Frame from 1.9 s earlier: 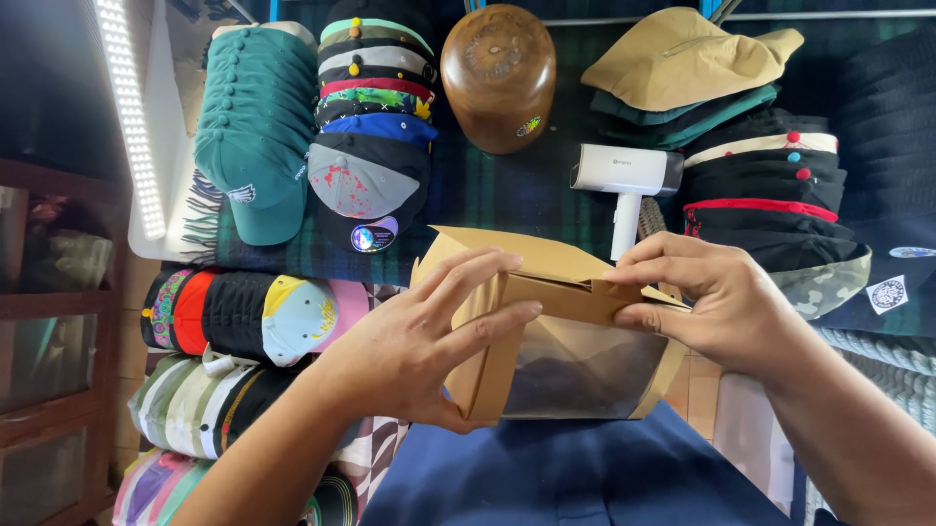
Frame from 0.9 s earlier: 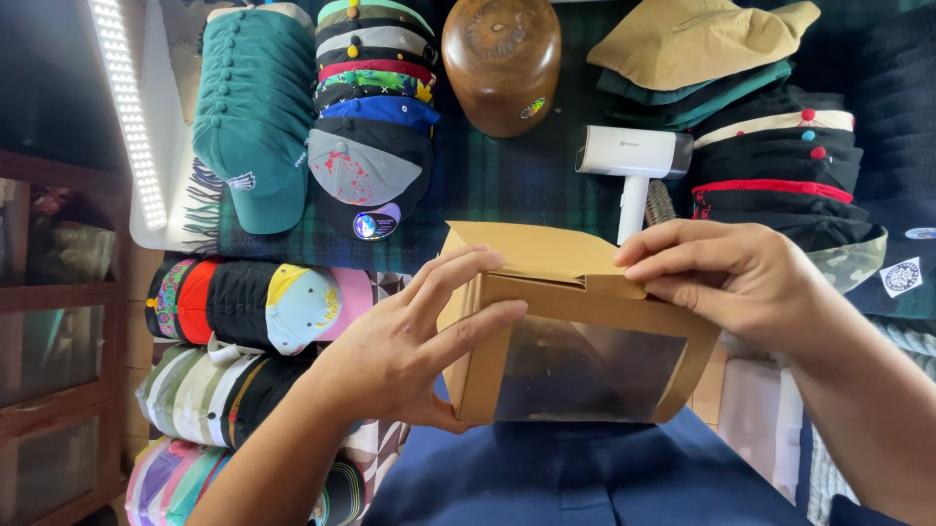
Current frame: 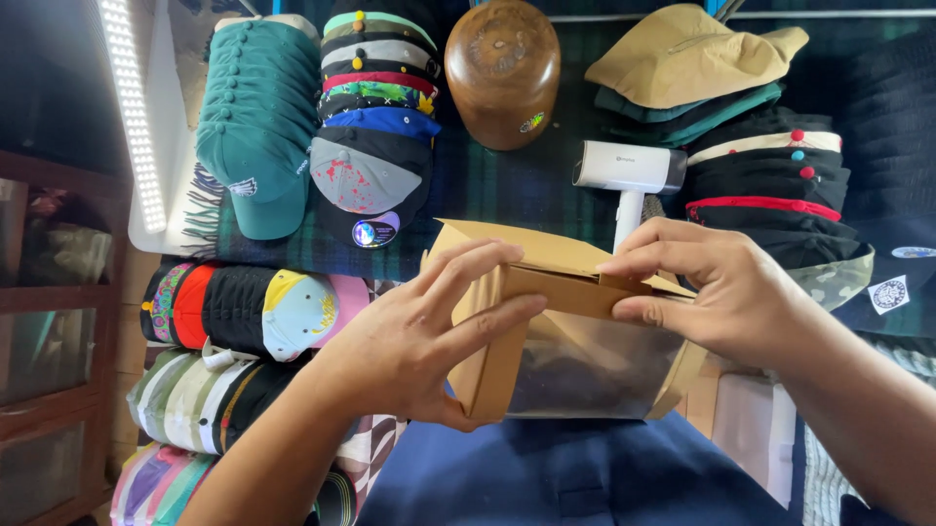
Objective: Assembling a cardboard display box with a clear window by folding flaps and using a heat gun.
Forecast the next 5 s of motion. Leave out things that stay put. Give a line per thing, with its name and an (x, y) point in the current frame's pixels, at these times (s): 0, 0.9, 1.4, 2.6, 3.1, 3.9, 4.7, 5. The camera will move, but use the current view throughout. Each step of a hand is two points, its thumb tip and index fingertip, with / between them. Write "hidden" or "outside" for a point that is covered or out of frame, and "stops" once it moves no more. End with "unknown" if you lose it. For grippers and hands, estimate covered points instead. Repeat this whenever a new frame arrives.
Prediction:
brown cardboard box with clear window: (556, 321) (515, 292) (536, 258) (503, 219) (493, 221) (509, 234) (500, 237) (498, 249)
left hand: (482, 417)/(537, 299) (542, 384)/(567, 240) (489, 320)/(437, 171) (451, 294)/(424, 208) (461, 211)/(397, 155) (451, 208)/(454, 191) (465, 237)/(455, 209) (495, 294)/(475, 244)
right hand: (616, 309)/(601, 272) (550, 386)/(583, 217) (624, 264)/(645, 197) (582, 279)/(596, 230) (584, 200)/(595, 141) (585, 204)/(550, 186) (556, 213)/(549, 211) (538, 238)/(537, 216)

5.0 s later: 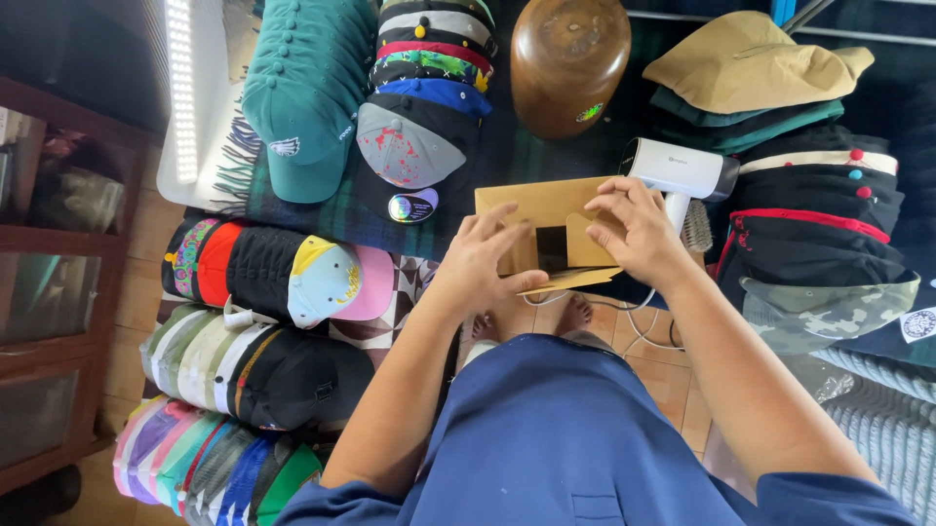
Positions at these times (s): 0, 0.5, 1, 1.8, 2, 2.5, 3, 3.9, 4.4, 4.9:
brown cardboard box with clear window: (547, 234) (546, 225) (546, 223) (545, 227) (549, 223) (539, 215) (691, 215) outside outside outside
left hand: (542, 278)/(525, 226) (513, 261)/(516, 234) (522, 244)/(462, 191) (507, 242)/(463, 201) (509, 240)/(461, 199) (471, 263)/(442, 193) (486, 359)/(516, 268) outside outside outside
right hand: (588, 227)/(590, 204) (598, 223)/(619, 163) (575, 252)/(563, 231) (577, 258)/(565, 238) (593, 250)/(599, 217) (610, 264)/(637, 217) (808, 318)/(775, 255) outside/(935, 280) unknown

